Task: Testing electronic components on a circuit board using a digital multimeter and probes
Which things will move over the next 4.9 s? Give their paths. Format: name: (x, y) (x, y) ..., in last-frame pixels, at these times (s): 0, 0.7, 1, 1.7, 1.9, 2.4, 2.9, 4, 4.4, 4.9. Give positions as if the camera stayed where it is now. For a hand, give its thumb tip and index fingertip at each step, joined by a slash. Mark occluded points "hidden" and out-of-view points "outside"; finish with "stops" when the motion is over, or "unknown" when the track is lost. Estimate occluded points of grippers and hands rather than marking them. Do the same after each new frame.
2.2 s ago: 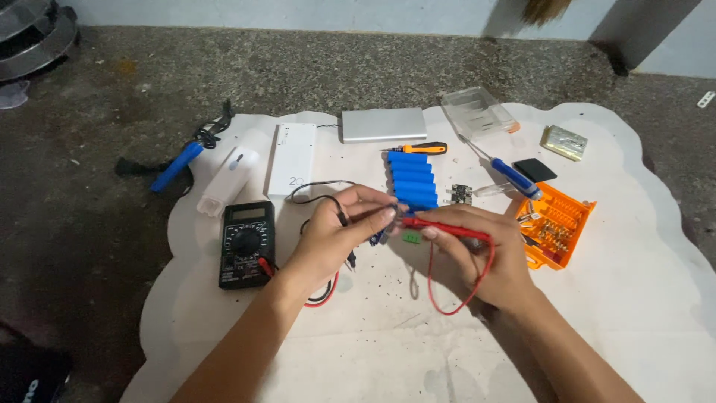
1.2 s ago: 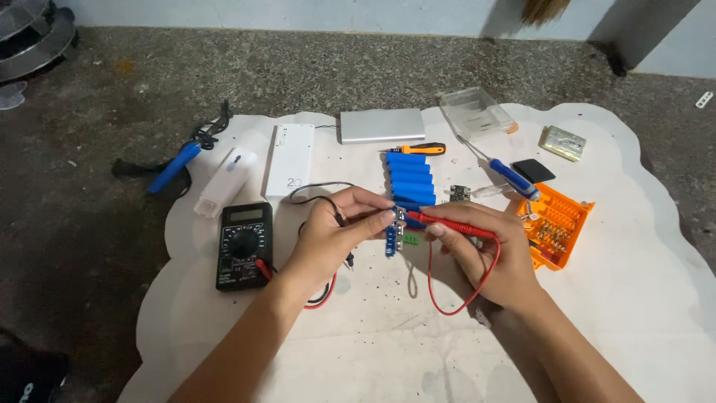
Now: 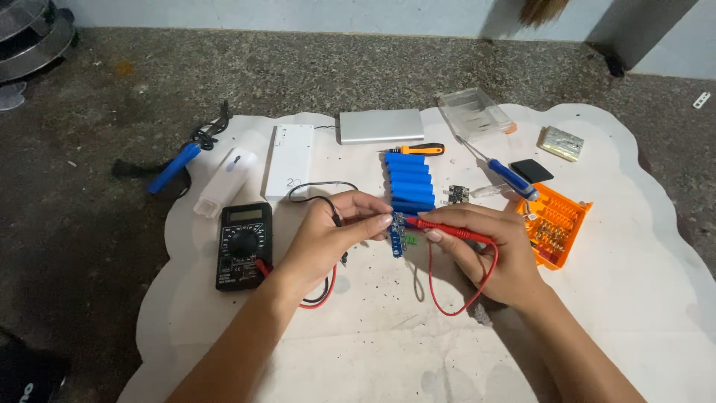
red multimeter probe: (445, 229) (447, 230) (443, 231) (441, 233) (440, 232) (461, 219) (445, 232) (448, 228) (449, 229) (443, 233)
right hand: (428, 230)/(421, 215) (429, 231)/(424, 221) (424, 232)/(419, 219) (424, 234)/(416, 218) (426, 233)/(416, 218) (444, 217)/(435, 206) (428, 229)/(422, 220) (431, 226)/(426, 217) (430, 228)/(425, 219) (427, 232)/(422, 224)

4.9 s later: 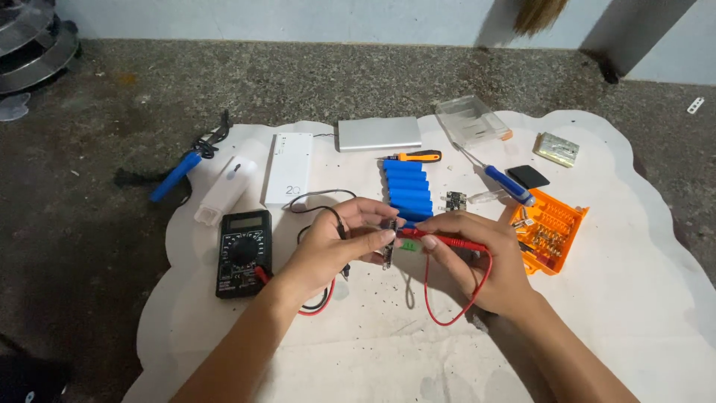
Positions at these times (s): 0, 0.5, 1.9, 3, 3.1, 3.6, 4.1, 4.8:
narrow blue circuit board: (389, 243) (392, 242) (379, 217) (367, 211) (364, 209) (363, 212) (371, 220) (383, 213)
red multimeter probe: (441, 240) (453, 235) (417, 245) (419, 240) (419, 239) (418, 240) (424, 241) (426, 239)
left hand: (394, 236)/(395, 214) (392, 236)/(391, 215) (373, 211)/(372, 199) (376, 212)/(371, 202) (373, 209)/(370, 202) (379, 219)/(375, 206) (386, 221)/(386, 212) (373, 205)/(391, 203)
right hand: (425, 238)/(420, 231) (434, 234)/(428, 224) (411, 251)/(402, 231) (419, 246)/(407, 225) (418, 246)/(407, 225) (417, 244)/(403, 229) (417, 244)/(407, 230) (416, 242)/(410, 222)

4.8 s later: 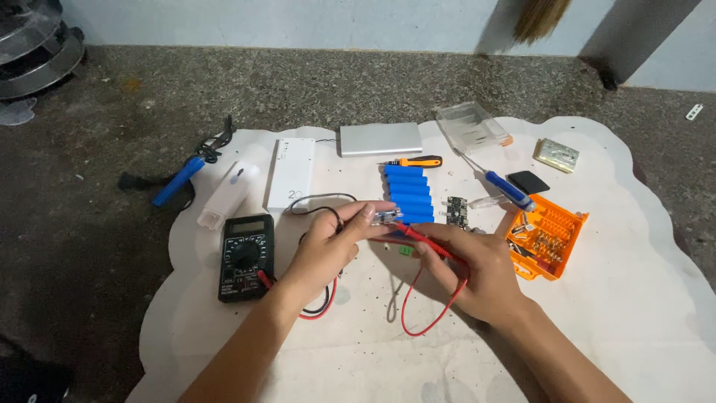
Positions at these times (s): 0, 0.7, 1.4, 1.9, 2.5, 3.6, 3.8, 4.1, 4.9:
narrow blue circuit board: (384, 216) (394, 213) (394, 211) (398, 211) (391, 207) (394, 207) (396, 208) stops
black multimeter probe: (340, 242) (347, 249) stops
left hand: (374, 209)/(392, 206) (383, 224)/(398, 201) (385, 224)/(398, 200) (386, 225)/(400, 200) (381, 222)/(395, 198) (385, 223)/(396, 201) (388, 224)/(399, 201) stops
right hand: (416, 245)/(410, 225) (421, 240)/(416, 224) (418, 245)/(413, 226) (423, 243)/(415, 222) (414, 255)/(407, 237) (417, 250)/(406, 234) (412, 254)/(404, 240) (412, 254)/(402, 241) (416, 252)/(406, 232)

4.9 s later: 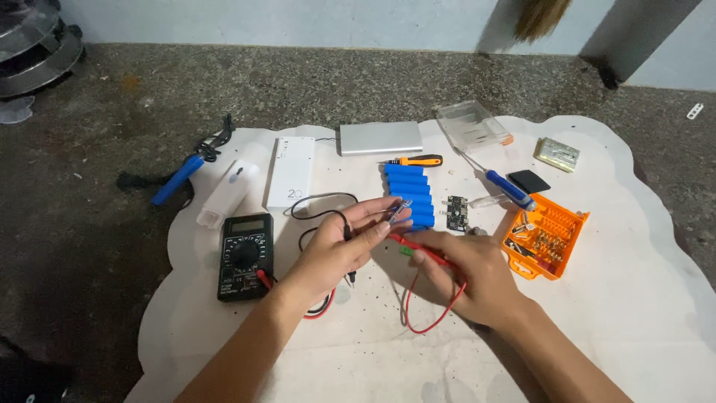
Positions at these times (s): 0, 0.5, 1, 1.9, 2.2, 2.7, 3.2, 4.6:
red multimeter probe: (421, 250) (436, 237) (422, 248) (436, 238) (430, 243) (429, 251) (442, 236) (446, 231)
left hand: (389, 226)/(400, 201) (386, 225)/(400, 200) (388, 226)/(400, 200) (390, 229)/(402, 206) (390, 231)/(400, 206) (388, 229)/(399, 205) (389, 227)/(403, 204) (377, 222)/(388, 215)
right hand: (415, 251)/(405, 232) (425, 245)/(415, 226) (417, 249)/(406, 234) (428, 240)/(418, 224) (425, 245)/(415, 230) (423, 248)/(414, 234) (430, 240)/(421, 226) (435, 234)/(427, 220)

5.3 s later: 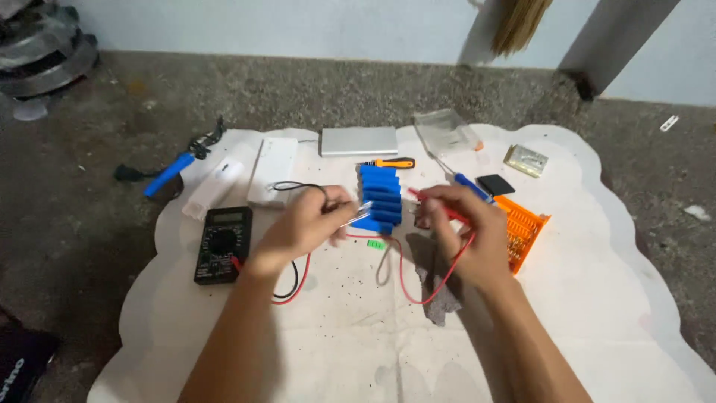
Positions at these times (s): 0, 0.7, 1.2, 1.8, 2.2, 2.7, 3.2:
narrow blue circuit board: (360, 213) (345, 201) stops
red multimeter probe: (439, 207) (476, 192) (466, 217) (455, 231) stops
black multimeter probe: (327, 209) (370, 244) (355, 223) (364, 229) (373, 233) stops
small green terminal block: (376, 244) (393, 244) (403, 207) (416, 208) stops
left hand: (353, 207)/(355, 212) (382, 250)/(382, 246) (389, 214)/(394, 204) (409, 217)/(408, 205) stops
right hand: (426, 203)/(420, 193) (461, 188)/(458, 182) (440, 211)/(435, 200) (429, 222)/(431, 207) (428, 221)/(429, 210) (430, 222)/(429, 213) (431, 220)/(429, 216)

